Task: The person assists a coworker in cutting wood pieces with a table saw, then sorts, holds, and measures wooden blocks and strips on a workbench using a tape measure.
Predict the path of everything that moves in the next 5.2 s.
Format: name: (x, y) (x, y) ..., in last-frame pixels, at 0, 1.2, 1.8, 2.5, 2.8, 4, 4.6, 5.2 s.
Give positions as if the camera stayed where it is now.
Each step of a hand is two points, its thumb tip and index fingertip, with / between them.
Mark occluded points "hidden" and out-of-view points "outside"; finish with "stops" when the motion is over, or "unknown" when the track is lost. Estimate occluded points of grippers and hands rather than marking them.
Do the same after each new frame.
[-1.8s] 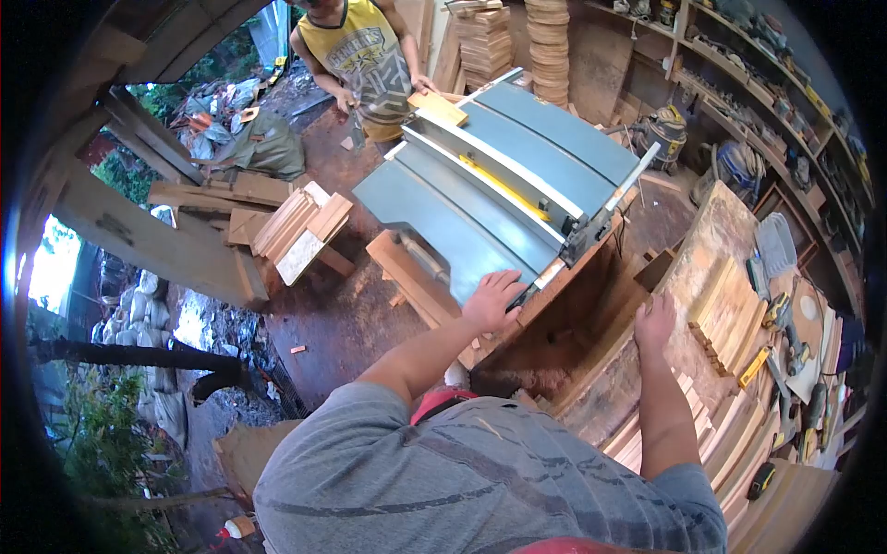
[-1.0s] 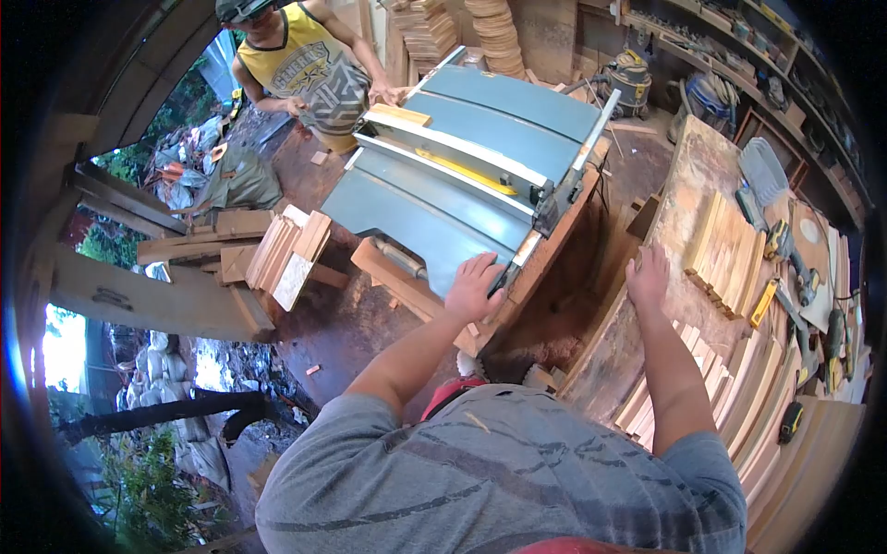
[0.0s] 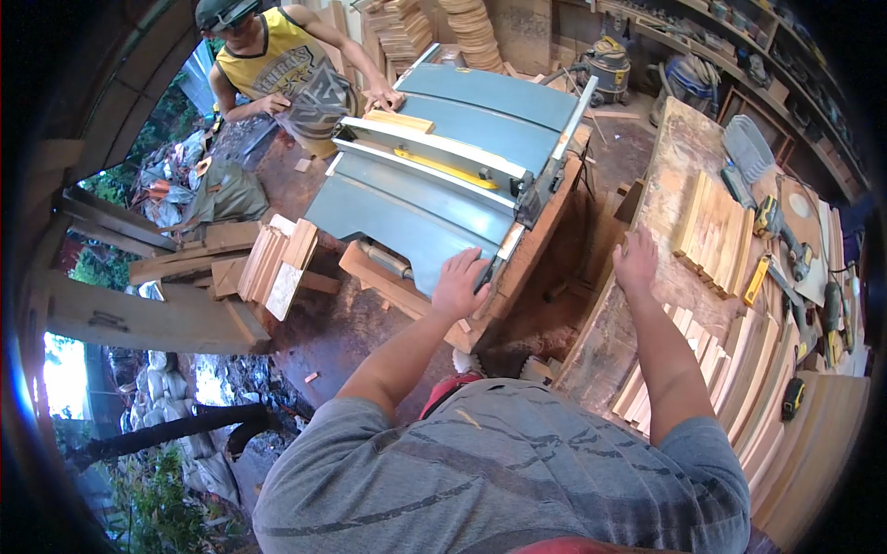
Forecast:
thin wooden strip: hidden hidden hidden hidden hidden hidden (540, 186) (651, 195)
left hand: (486, 285)/(486, 261) (441, 365)/(445, 364) (484, 295)/(493, 285) (487, 286)/(499, 278) stops
right hand: (620, 248)/(628, 233) (620, 248)/(629, 233) (617, 249)/(630, 232) (555, 202)/(559, 201) (549, 211)/(545, 212) (553, 204)/(544, 205) (560, 196)/(553, 198) (680, 223)/(677, 222)

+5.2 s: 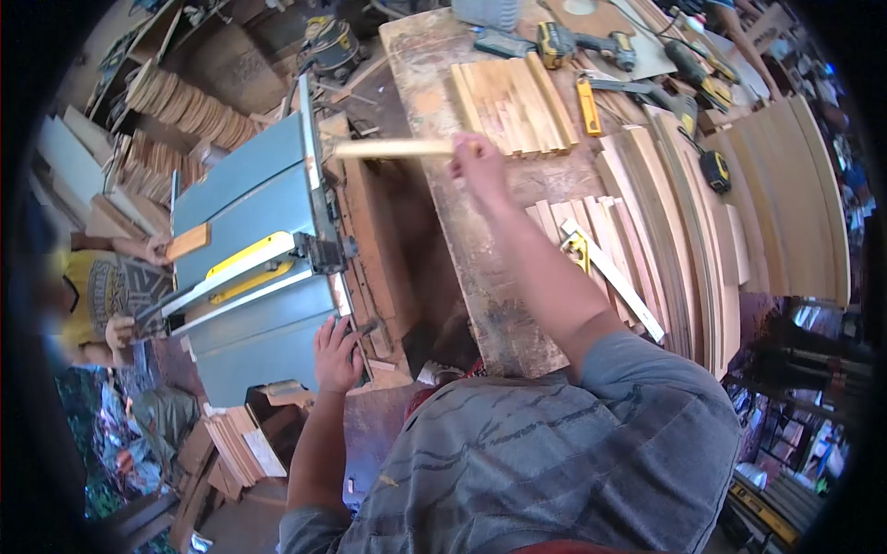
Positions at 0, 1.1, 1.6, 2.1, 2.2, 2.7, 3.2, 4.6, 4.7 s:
thin wooden strip: (405, 147) (548, 92) stops
right hand: (455, 143)/(452, 143) (551, 124)/(565, 122) (549, 128)/(564, 112) (413, 175)/(418, 136) (375, 206)/(377, 173) (368, 226)/(367, 214) (385, 196)/(387, 188) (331, 223)/(337, 224) (330, 223)/(336, 225)

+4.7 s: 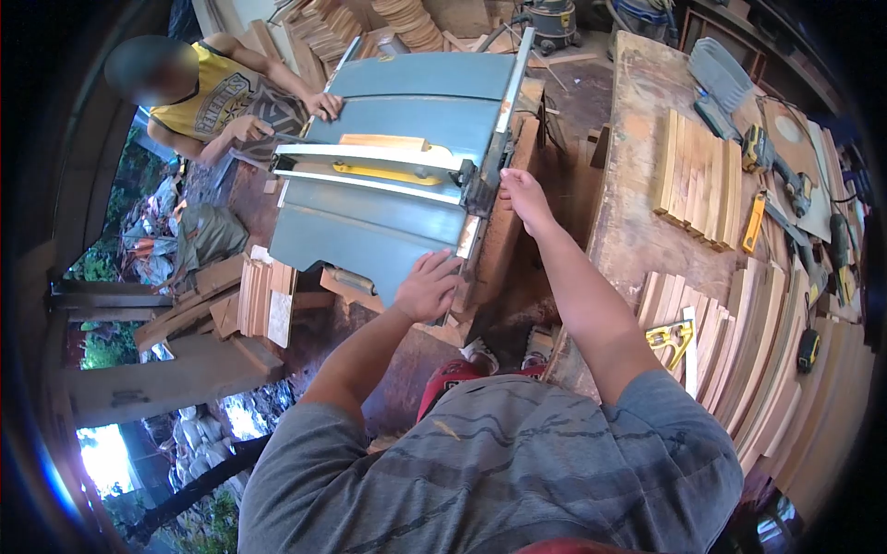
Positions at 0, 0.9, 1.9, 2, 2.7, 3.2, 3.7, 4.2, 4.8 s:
thin wooden strip: hidden hidden (496, 170) (514, 171) (734, 181) (732, 178) (729, 179) hidden hidden
right hand: (502, 172)/(502, 176) (515, 187)/(507, 183) (517, 165)/(514, 170) (549, 171)/(548, 175) (730, 210)/(737, 218) (725, 212)/(730, 216) (721, 205)/(746, 207) (692, 183)/(719, 168) (573, 197)/(577, 187)

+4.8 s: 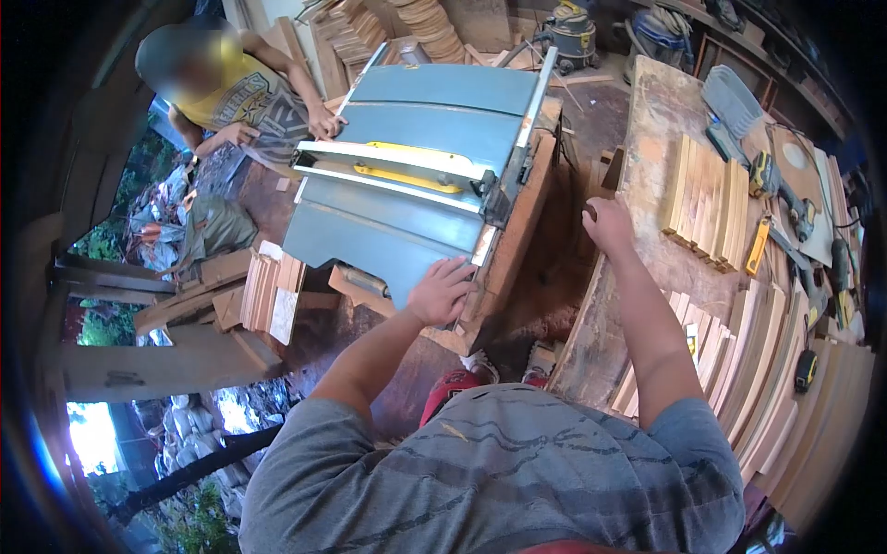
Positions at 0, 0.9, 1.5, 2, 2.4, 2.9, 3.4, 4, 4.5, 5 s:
right hand: (587, 214)/(591, 204) (587, 213)/(591, 208) (545, 208)/(548, 203) (527, 207)/(523, 211) (525, 206)/(521, 212) (526, 204)/(519, 208) stops

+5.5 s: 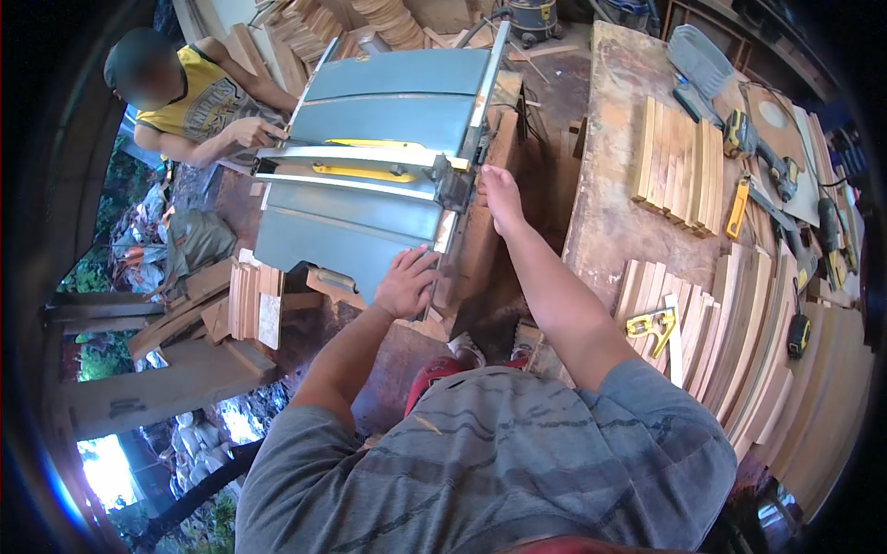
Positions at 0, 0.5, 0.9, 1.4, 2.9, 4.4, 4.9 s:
thin wooden strip: (457, 163) (500, 161) (703, 165) (712, 161) (703, 153) hidden hidden
left hand: (428, 288)/(438, 276) (428, 287)/(439, 276) (429, 289)/(439, 278) (427, 290)/(439, 278) (428, 289)/(440, 276) (407, 316)/(414, 298) (398, 309)/(396, 289)
right hand: (486, 167)/(482, 172) (534, 163)/(539, 165) (703, 191)/(718, 192) (703, 188)/(718, 190) (689, 184)/(723, 174) (535, 302)/(549, 280) (537, 303)/(546, 285)

